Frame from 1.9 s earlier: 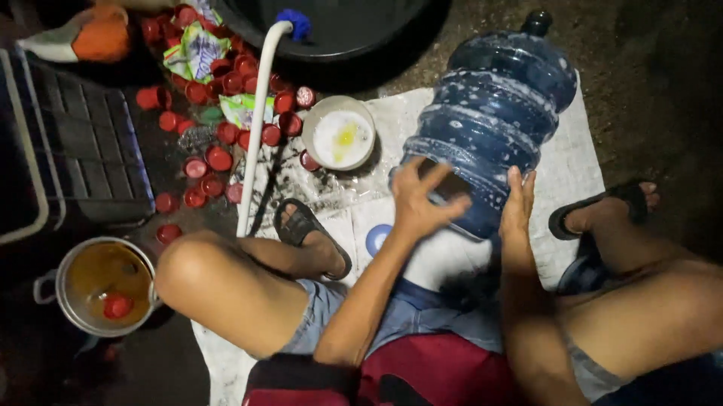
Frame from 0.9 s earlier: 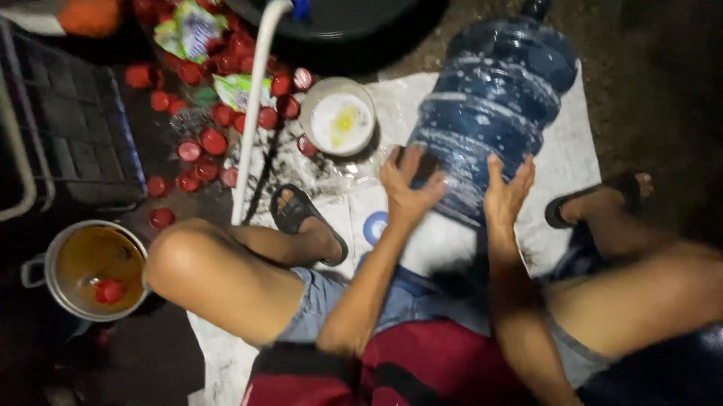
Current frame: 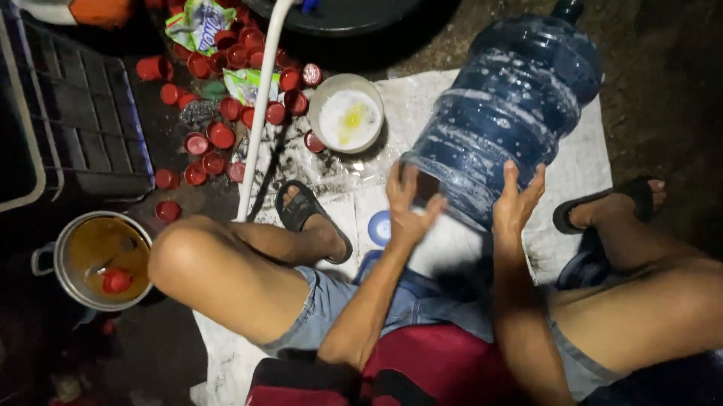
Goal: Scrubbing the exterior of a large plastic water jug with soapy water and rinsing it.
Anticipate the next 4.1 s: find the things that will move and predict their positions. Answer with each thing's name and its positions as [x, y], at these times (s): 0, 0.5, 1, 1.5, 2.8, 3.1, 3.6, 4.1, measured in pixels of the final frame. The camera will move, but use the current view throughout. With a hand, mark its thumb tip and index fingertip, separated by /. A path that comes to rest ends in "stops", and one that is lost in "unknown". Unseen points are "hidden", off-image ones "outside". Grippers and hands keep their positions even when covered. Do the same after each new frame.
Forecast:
large blue plastic water jug: [505, 115] [512, 112] [520, 114] [523, 116] [518, 121] [504, 122] [499, 111] [501, 117]
dark scrubbing sponge: [423, 187] [442, 191] [417, 134] [446, 147] [421, 142] [429, 151] [421, 177] [393, 177]
left hand: [445, 198]/[416, 165] [467, 211]/[442, 169] [442, 143]/[414, 125] [470, 169]/[429, 126] [438, 145]/[421, 132] [446, 159]/[424, 138] [444, 189]/[401, 160] [406, 172]/[385, 167]
right hand: [509, 164]/[541, 165] [518, 162]/[543, 164] [520, 161]/[543, 165] [521, 164]/[542, 168] [544, 168]/[548, 164] [534, 163]/[550, 167] [513, 156]/[539, 156] [516, 164]/[540, 164]

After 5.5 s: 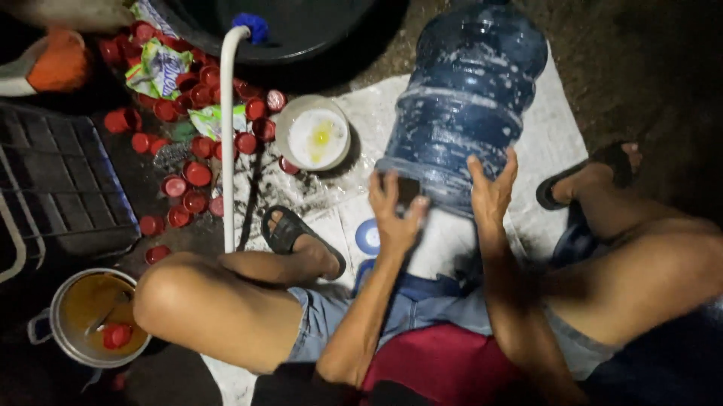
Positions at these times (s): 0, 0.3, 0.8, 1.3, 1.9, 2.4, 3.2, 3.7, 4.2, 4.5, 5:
large blue plastic water jug: [467, 107] [466, 107] [464, 106] [465, 103] [475, 105] [474, 105] [483, 105] [475, 103] [478, 104] [485, 98] [473, 106]
dark scrubbing sponge: [403, 192] [392, 184] [386, 149] [397, 180] [372, 169] [404, 182] [379, 144] [427, 155] [422, 174] [416, 173] [390, 166]
left hand: [426, 200]/[394, 170] [409, 191]/[382, 167] [408, 155]/[383, 140] [422, 188]/[387, 159] [387, 171]/[362, 152] [431, 195]/[374, 163] [398, 143]/[370, 129] [456, 175]/[434, 136] [448, 190]/[424, 152] [442, 189]/[415, 155] [412, 172]/[385, 146]
right hand: [472, 157]/[510, 149] [466, 157]/[508, 148] [465, 155]/[507, 144] [466, 153]/[503, 140] [457, 147]/[507, 128] [455, 146]/[506, 126] [456, 149]/[510, 125] [482, 147]/[505, 125] [488, 148]/[511, 125] [487, 149]/[514, 125] [502, 162]/[518, 143]

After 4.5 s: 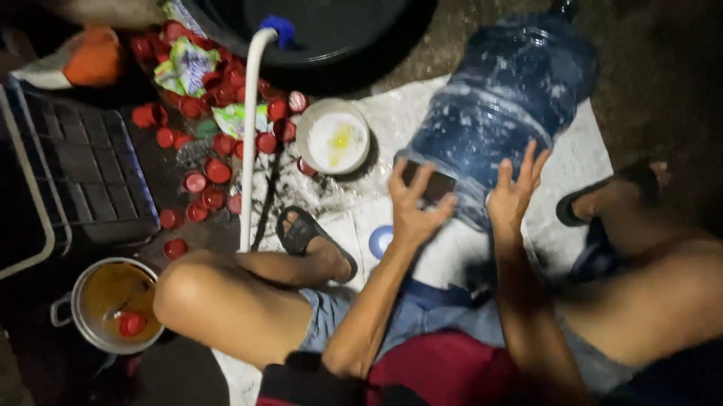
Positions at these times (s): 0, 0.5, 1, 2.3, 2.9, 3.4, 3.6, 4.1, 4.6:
large blue plastic water jug: [504, 113] [491, 119] [503, 117] [495, 120] [493, 114] [489, 114] [485, 114] [484, 110] [496, 112]
dark scrubbing sponge: [430, 184] [404, 174] [398, 169] [406, 160] [391, 162] [441, 206] [390, 180] [450, 216] [471, 202]
left hand: [456, 200]/[431, 165] [426, 182]/[401, 155] [419, 174]/[394, 152] [420, 159]/[403, 147] [403, 164]/[382, 150] [473, 218]/[439, 184] [402, 179]/[379, 168] [477, 221]/[438, 200] [490, 229]/[471, 174]
right hand: [503, 163]/[532, 142] [516, 177]/[533, 159] [500, 153]/[538, 161] [518, 163]/[543, 159] [507, 162]/[534, 158] [512, 163]/[538, 160] [508, 161]/[533, 157] [501, 160]/[532, 154] [512, 157]/[542, 158]

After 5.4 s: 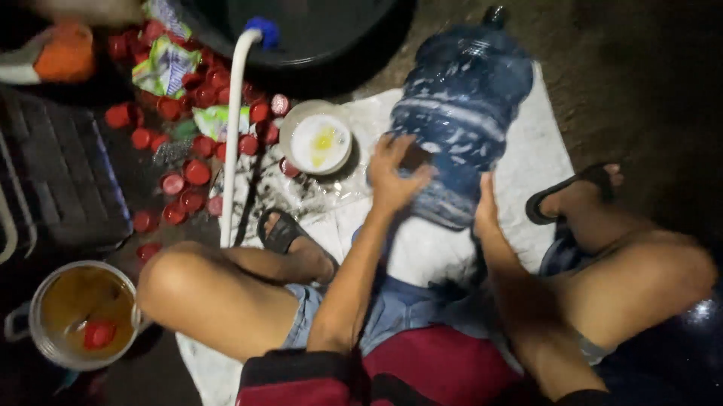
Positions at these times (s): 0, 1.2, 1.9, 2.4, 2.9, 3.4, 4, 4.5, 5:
dark scrubbing sponge: [412, 159] [421, 201] [394, 196] [377, 179] [409, 195] [372, 163] [386, 154] [370, 164] [411, 193]
left hand: [432, 173]/[415, 139] [447, 220]/[420, 182] [420, 199]/[370, 183] [395, 178]/[364, 168] [434, 214]/[410, 170] [388, 159]/[362, 153] [400, 156]/[386, 137] [385, 164]/[364, 151] [439, 210]/[409, 170]
right hand: [484, 164]/[487, 175] [452, 176]/[494, 155] [457, 174]/[501, 156] [456, 175]/[499, 156] [458, 175]/[501, 157] [456, 170]/[498, 150] [503, 170]/[485, 177] [444, 166]/[499, 148] [442, 167]/[493, 146]

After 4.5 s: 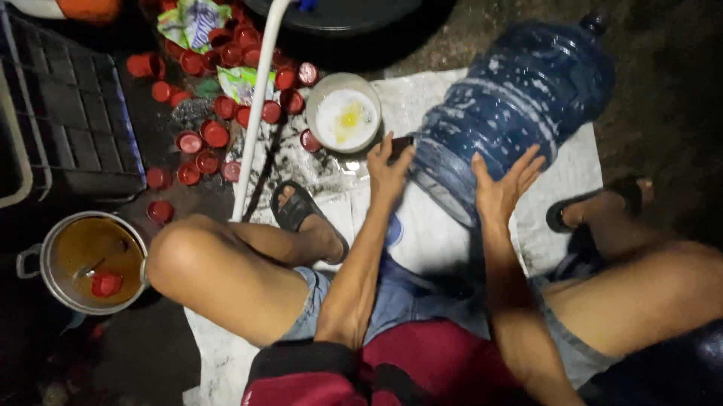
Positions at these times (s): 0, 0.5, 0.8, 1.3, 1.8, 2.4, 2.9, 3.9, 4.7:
dark scrubbing sponge: [399, 148] [440, 184] [428, 184] [394, 147] [458, 174] [417, 148] [477, 190] [418, 157] [337, 102]
left hand: [415, 150]/[393, 133] [466, 206]/[442, 160] [454, 196]/[418, 160] [406, 145]/[386, 140] [480, 206]/[467, 153] [443, 153]/[414, 133] [500, 215]/[491, 169] [440, 168]/[419, 139] [357, 121]/[344, 112]
right hand: [474, 160]/[534, 149] [472, 161]/[529, 146] [471, 161]/[529, 143] [477, 170]/[530, 149] [489, 168]/[524, 145] [504, 168]/[530, 146] [510, 174]/[528, 152] [499, 159]/[552, 162] [495, 152]/[546, 143]

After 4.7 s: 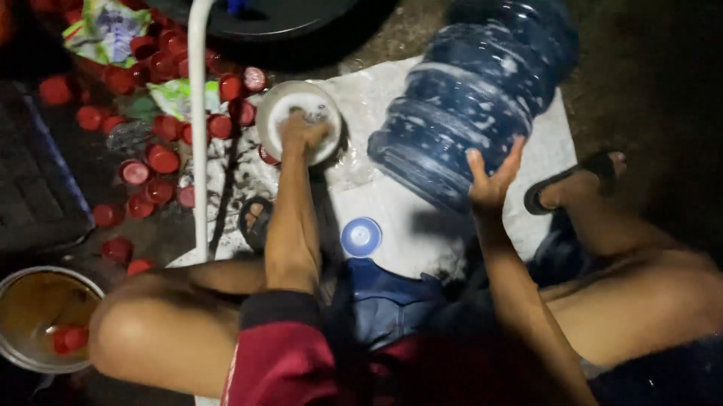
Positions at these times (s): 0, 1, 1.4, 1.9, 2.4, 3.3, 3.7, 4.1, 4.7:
large blue plastic water jug: [477, 99] [487, 96] [496, 108] [480, 132] [499, 157] [484, 62] [486, 52] [491, 46] [467, 67]
dark scrubbing sponge: [305, 116] [439, 166] [384, 105] [387, 106] [437, 8] [522, 80] [485, 64] [467, 41] [516, 96]
left hand: [328, 132]/[314, 125] [456, 198]/[453, 145] [384, 110]/[383, 103] [409, 98]/[399, 101] [509, 1]/outside [548, 131]/outside [486, 126]/[510, 17] [479, 89]/outside [528, 148]/[568, 32]
right hand: [469, 149]/[519, 134] [477, 163]/[505, 158] [504, 175]/[478, 165] [530, 183]/[487, 171] [569, 180]/[566, 141] [594, 29]/outside [599, 18]/outside [610, 12]/outside [597, 16]/outside

